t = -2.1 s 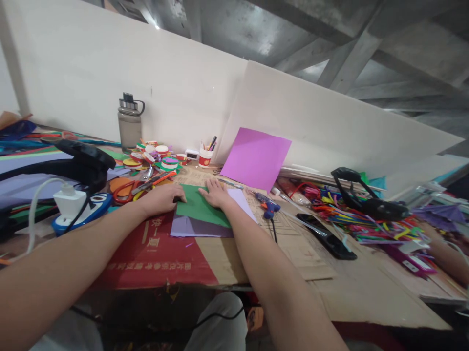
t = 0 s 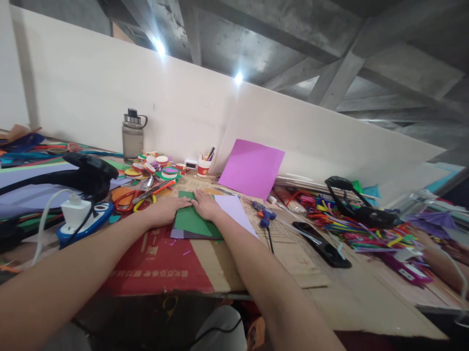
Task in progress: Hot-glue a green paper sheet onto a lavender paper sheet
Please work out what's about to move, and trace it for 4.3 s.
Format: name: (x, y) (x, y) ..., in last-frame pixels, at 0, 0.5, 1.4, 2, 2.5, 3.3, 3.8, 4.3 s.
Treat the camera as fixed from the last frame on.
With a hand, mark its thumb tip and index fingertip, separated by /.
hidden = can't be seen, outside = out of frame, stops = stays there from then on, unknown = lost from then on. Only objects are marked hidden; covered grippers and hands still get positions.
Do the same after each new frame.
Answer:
right hand: (191, 199)/(194, 191) (189, 200)/(193, 191) (190, 201)/(195, 191) (188, 199)/(191, 191) (207, 191)/(217, 184) (196, 197)/(201, 191) (195, 198)/(199, 189) (191, 200)/(195, 191)

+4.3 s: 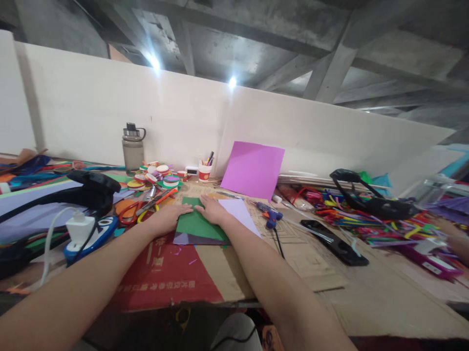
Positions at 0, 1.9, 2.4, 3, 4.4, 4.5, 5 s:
green paper sheet: (196, 220) (194, 222) (200, 212) (201, 211) (203, 190) stops
blue hot glue gun: (271, 214) (271, 214) hidden hidden (216, 203) (211, 205) (198, 208)
left hand: (182, 220)/(195, 212) (185, 222)/(196, 215) (179, 220)/(193, 213) (183, 218)/(194, 210) (194, 192)/(188, 201) (193, 192)/(189, 201) (193, 190)/(182, 201)
right hand: (195, 207)/(198, 198) (192, 206)/(194, 199) (254, 194)/(258, 191) unknown

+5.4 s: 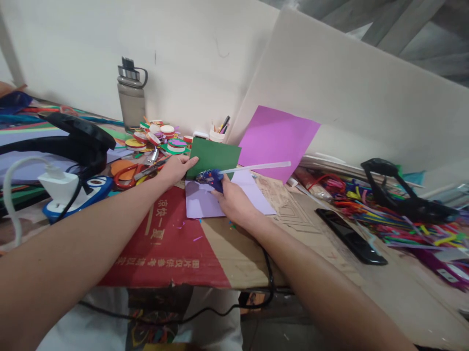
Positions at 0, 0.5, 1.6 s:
blue hot glue gun: (213, 178) (237, 177) (233, 177)
right hand: (214, 190)/(214, 180) (237, 189)/(239, 181) (233, 188)/(235, 181)

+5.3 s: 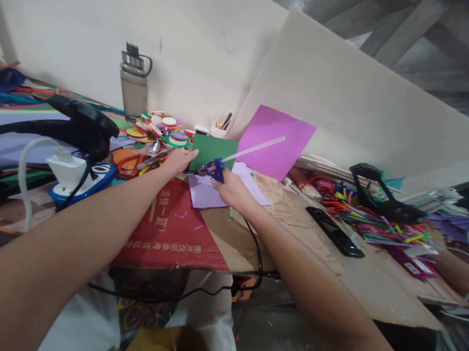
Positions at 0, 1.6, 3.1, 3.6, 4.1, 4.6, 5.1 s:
green paper sheet: (213, 152) (215, 178) (201, 189) stops
blue hot glue gun: (214, 169) hidden (278, 190) stops
left hand: (199, 151)/(189, 163) (200, 192)/(207, 182) (210, 179)/(209, 169) (210, 183)/(205, 169) (210, 184)/(207, 170) (207, 182)/(208, 171) (190, 148)/(197, 147)

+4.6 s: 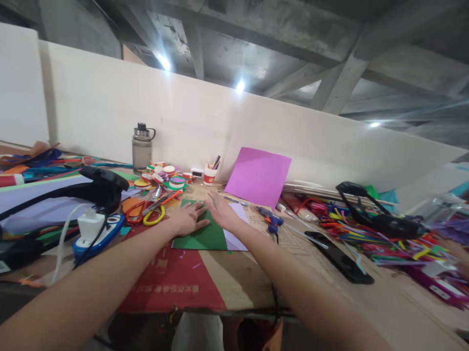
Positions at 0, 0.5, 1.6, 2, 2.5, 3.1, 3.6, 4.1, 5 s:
left hand: (206, 220)/(207, 209) (189, 193)/(194, 191) (204, 213)/(202, 204) (204, 215)/(200, 204) (209, 219)/(204, 203) unknown
right hand: (204, 203)/(204, 198) (193, 218)/(198, 199) (202, 218)/(210, 205) stops

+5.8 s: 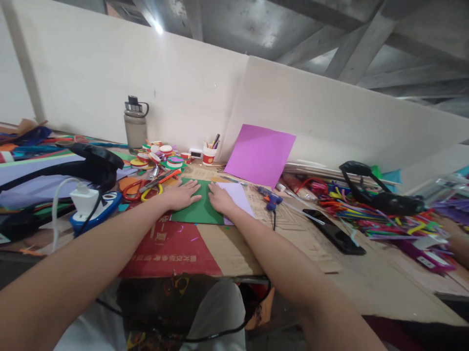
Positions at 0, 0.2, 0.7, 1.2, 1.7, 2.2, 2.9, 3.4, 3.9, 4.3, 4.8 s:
left hand: (200, 197)/(201, 187) (196, 194)/(200, 187) (194, 191)/(197, 183) (202, 200)/(200, 187) (196, 186)/(192, 177) unknown
right hand: (209, 193)/(207, 186) (207, 192)/(209, 184) (210, 192)/(209, 185) (208, 192)/(209, 185) (206, 190)/(211, 179) (203, 195)/(206, 185) (206, 193)/(209, 185) (208, 190)/(209, 185) (203, 188)/(208, 177) (193, 195)/(199, 186) (193, 195)/(198, 185)

